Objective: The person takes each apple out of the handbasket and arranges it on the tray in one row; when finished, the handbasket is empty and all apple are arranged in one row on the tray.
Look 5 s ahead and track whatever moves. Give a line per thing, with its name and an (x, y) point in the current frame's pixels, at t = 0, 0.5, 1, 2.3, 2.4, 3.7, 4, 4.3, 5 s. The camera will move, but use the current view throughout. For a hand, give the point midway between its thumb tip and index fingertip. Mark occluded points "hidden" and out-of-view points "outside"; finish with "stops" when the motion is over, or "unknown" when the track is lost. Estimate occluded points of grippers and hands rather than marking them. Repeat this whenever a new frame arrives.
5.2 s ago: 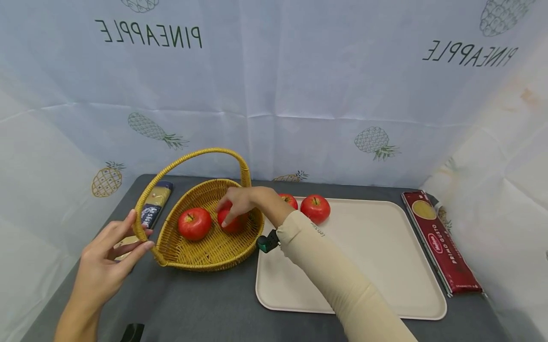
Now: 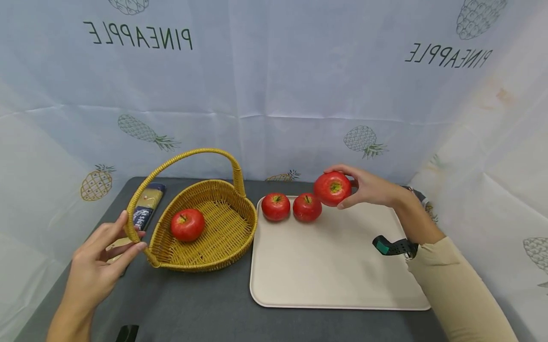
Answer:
red apple: (332, 188) (346, 196) (345, 206) (338, 208) stops
right hand: (332, 191) (346, 199) (346, 207) (340, 206) (339, 206) (346, 196) (347, 190) (338, 193) (305, 204)

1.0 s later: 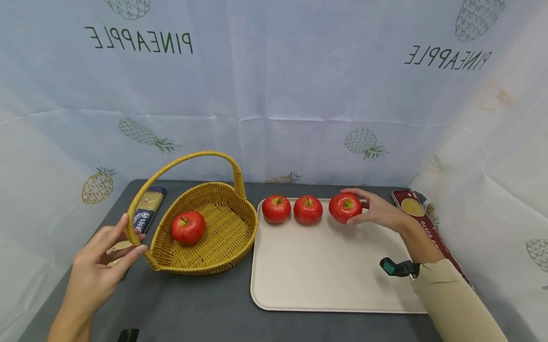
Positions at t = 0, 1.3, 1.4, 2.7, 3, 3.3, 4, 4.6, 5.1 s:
right hand: (346, 209) (340, 208) (340, 208) (347, 198) (347, 192) (338, 195) (306, 206) (272, 218) (248, 222)

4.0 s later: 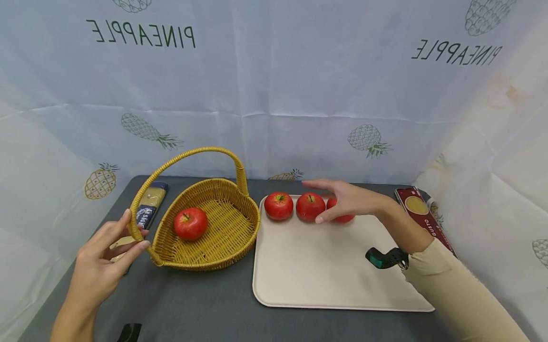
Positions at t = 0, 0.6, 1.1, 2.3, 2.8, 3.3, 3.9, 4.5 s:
right hand: (309, 203) (275, 215) (250, 220) (204, 212) (178, 215) (165, 214) (167, 220) (175, 228)

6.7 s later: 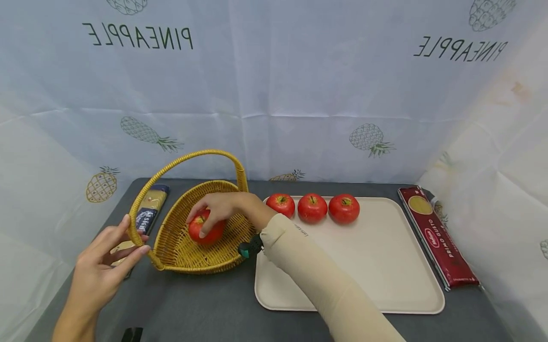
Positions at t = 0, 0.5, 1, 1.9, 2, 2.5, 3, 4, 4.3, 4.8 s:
red apple: (206, 227) (213, 215) (225, 207) (259, 206) (264, 205) (298, 204) (334, 204) (385, 203) (387, 208) (381, 215)
right hand: (190, 232) (198, 218) (212, 210) (248, 208) (254, 207) (290, 205) (327, 205) (382, 199) (384, 203) (379, 209)

